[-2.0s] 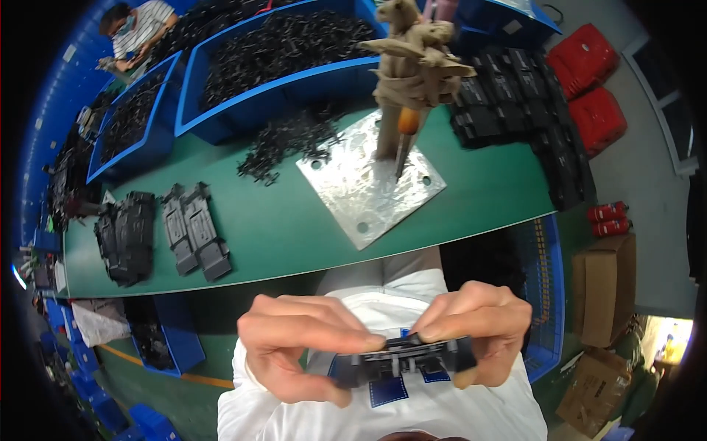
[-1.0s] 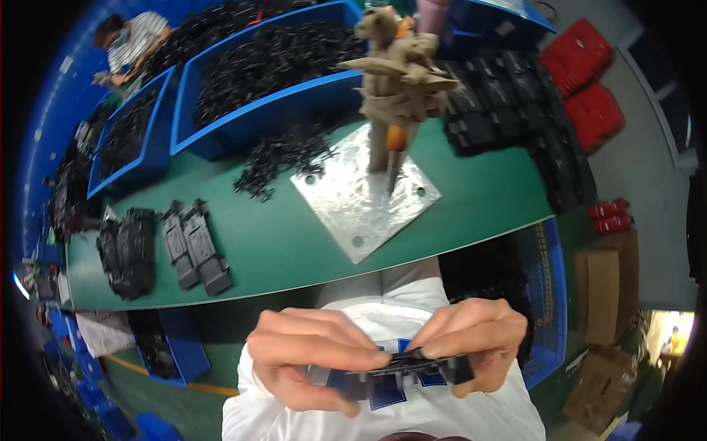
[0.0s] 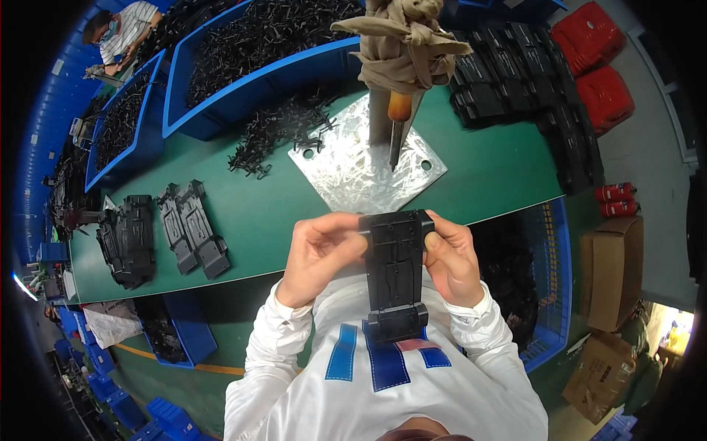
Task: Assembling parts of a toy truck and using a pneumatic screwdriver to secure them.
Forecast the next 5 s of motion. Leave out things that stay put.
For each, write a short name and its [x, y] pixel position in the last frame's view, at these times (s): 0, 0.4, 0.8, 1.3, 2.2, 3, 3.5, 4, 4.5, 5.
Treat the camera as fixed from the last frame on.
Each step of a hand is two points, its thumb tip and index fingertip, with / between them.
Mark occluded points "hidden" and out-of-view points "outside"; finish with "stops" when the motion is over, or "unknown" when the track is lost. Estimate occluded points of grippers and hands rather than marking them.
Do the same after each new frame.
black plastic toy truck chassis: [394, 273] [390, 277] [387, 275] [400, 263] [309, 247] [133, 232] [133, 232] [133, 232] hidden hidden
black plastic toy truck chassis: [202, 229] [202, 229] [202, 229] [202, 229] [202, 229] [202, 229] [202, 229] [358, 264] [470, 281] [475, 275]
left hand: [361, 241]/[370, 222] [355, 242]/[365, 224] [354, 242]/[364, 230] [388, 315]/[383, 226] [329, 292]/[270, 219] [140, 220]/[123, 218] [212, 236]/[181, 224] [371, 310]/[358, 260] [472, 333]/[493, 294] [488, 331]/[508, 293]
right hand: [428, 235]/[408, 223] [422, 236]/[401, 215] [421, 236]/[403, 218] [424, 222]/[394, 210] [411, 219]/[383, 210] [414, 217]/[395, 215] [395, 238]/[376, 237] [389, 263]/[367, 222] [508, 312]/[508, 273] [488, 313]/[494, 275]

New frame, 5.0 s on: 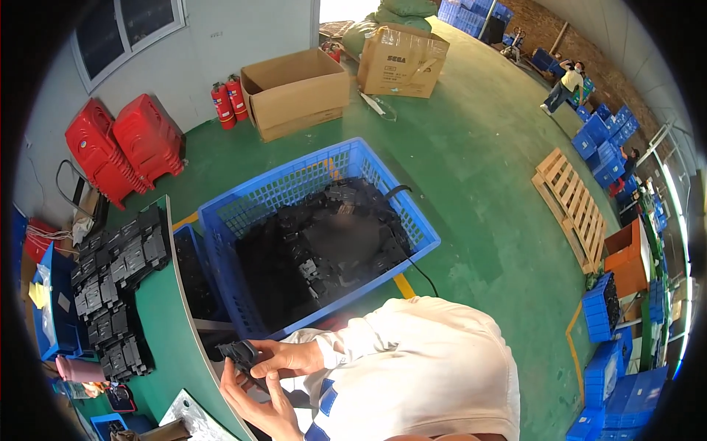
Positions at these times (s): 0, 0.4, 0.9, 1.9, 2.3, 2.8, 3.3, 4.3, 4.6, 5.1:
black plastic toy truck chassis: [245, 359] [252, 263] [228, 229] [272, 407] [262, 384] [258, 174] [235, 297] [235, 379] [237, 417] [243, 423]
left hand: [267, 367]/[228, 361] [270, 379]/[231, 376] [273, 390]/[233, 390] outside unknown
right hand: [253, 370]/[231, 356] [246, 236]/[236, 231] [232, 185]/[216, 187] [267, 419]/[242, 417] [253, 385]/[234, 392] [275, 126]/[253, 148] [233, 261]/[209, 274] [218, 351]/[205, 364] [249, 433]/[202, 410] outside/[206, 417]

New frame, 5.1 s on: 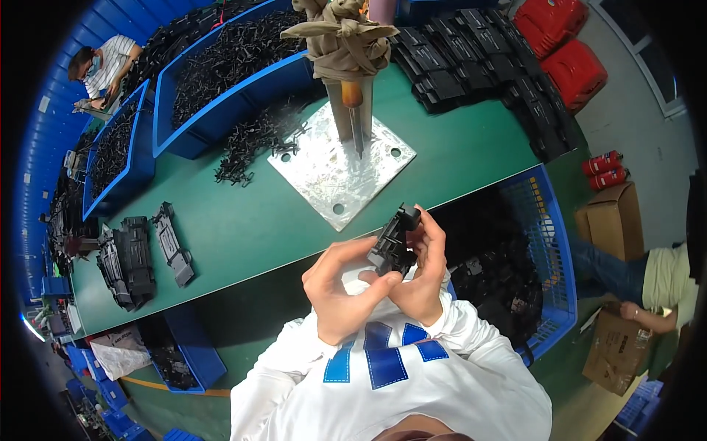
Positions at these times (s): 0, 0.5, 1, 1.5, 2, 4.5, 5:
black plastic toy truck chassis: [395, 245] [384, 266] [378, 257] [370, 230] [365, 221] stops
left hand: [393, 274]/[369, 242] [356, 263]/[356, 234] [346, 217]/[354, 210] [334, 176]/[347, 184] [335, 167]/[340, 175] [325, 170]/[332, 181] [324, 169]/[332, 180]
right hand: [366, 273]/[418, 207] [405, 242]/[388, 218] [399, 213]/[378, 205] [383, 178]/[367, 182] [382, 170]/[368, 172] stops

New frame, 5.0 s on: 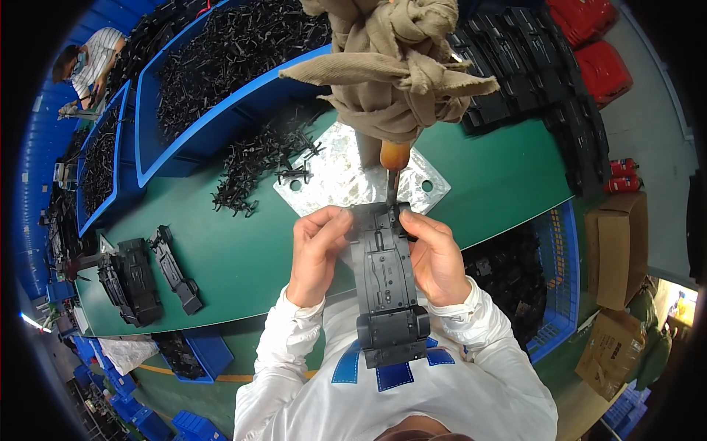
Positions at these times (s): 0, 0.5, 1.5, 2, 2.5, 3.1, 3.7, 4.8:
black plastic toy truck chassis: [386, 280] [385, 280] [385, 280] [385, 279] [403, 274] [411, 274] stops
left hand: [343, 213]/[351, 222] [343, 214]/[351, 223] [343, 213]/[351, 222] [343, 214]/[350, 224] [364, 215]/[374, 218] [378, 210]/[383, 219] [379, 206]/[376, 226] [379, 206]/[377, 225]
right hand: [406, 216]/[389, 214] [407, 216]/[389, 214] [406, 215]/[389, 215] [407, 216]/[389, 216] [424, 211]/[407, 209] [434, 213]/[420, 209] stops

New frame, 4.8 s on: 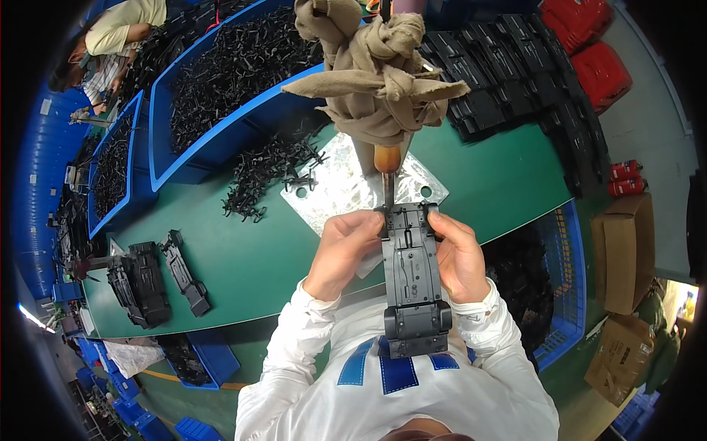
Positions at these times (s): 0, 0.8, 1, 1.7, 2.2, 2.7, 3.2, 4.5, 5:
black plastic toy truck chassis: [413, 276] [414, 277] [414, 277] [413, 278] [414, 277] [415, 277] [414, 276] [393, 272] [389, 272]
left hand: [379, 210]/[377, 229] [379, 211]/[379, 227] [379, 212]/[379, 228] [379, 212]/[377, 231] [381, 212]/[378, 228] [381, 212]/[376, 231] [379, 218]/[391, 223] [360, 212]/[372, 216] [360, 207]/[376, 211]

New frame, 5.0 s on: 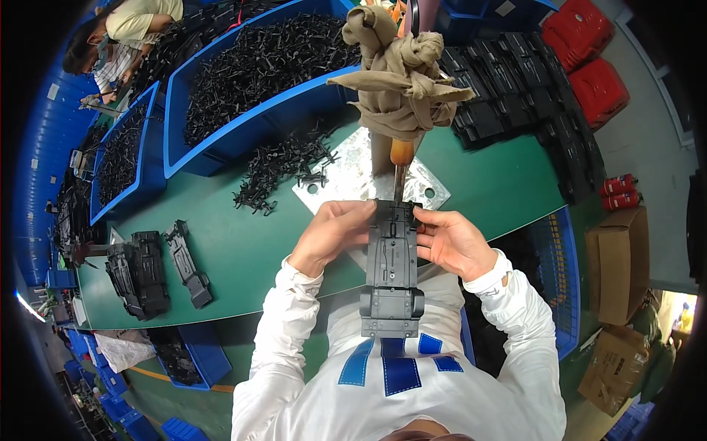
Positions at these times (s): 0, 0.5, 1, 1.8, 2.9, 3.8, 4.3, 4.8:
black plastic toy truck chassis: [393, 267] [391, 256] [387, 251] [386, 254] [385, 253] [387, 253] [402, 255] [409, 252]
left hand: [370, 203]/[383, 210] [363, 194]/[374, 206] [356, 186]/[363, 204] [356, 185]/[358, 205] [355, 187]/[361, 202] [357, 187]/[361, 205] [374, 192]/[388, 202] [378, 188]/[394, 196]
right hand: [419, 207]/[407, 211] [417, 199]/[404, 200] [415, 194]/[403, 192] [414, 194]/[401, 192] [413, 194]/[402, 192] [415, 194]/[401, 193] [430, 195]/[416, 198] [437, 191]/[424, 194]

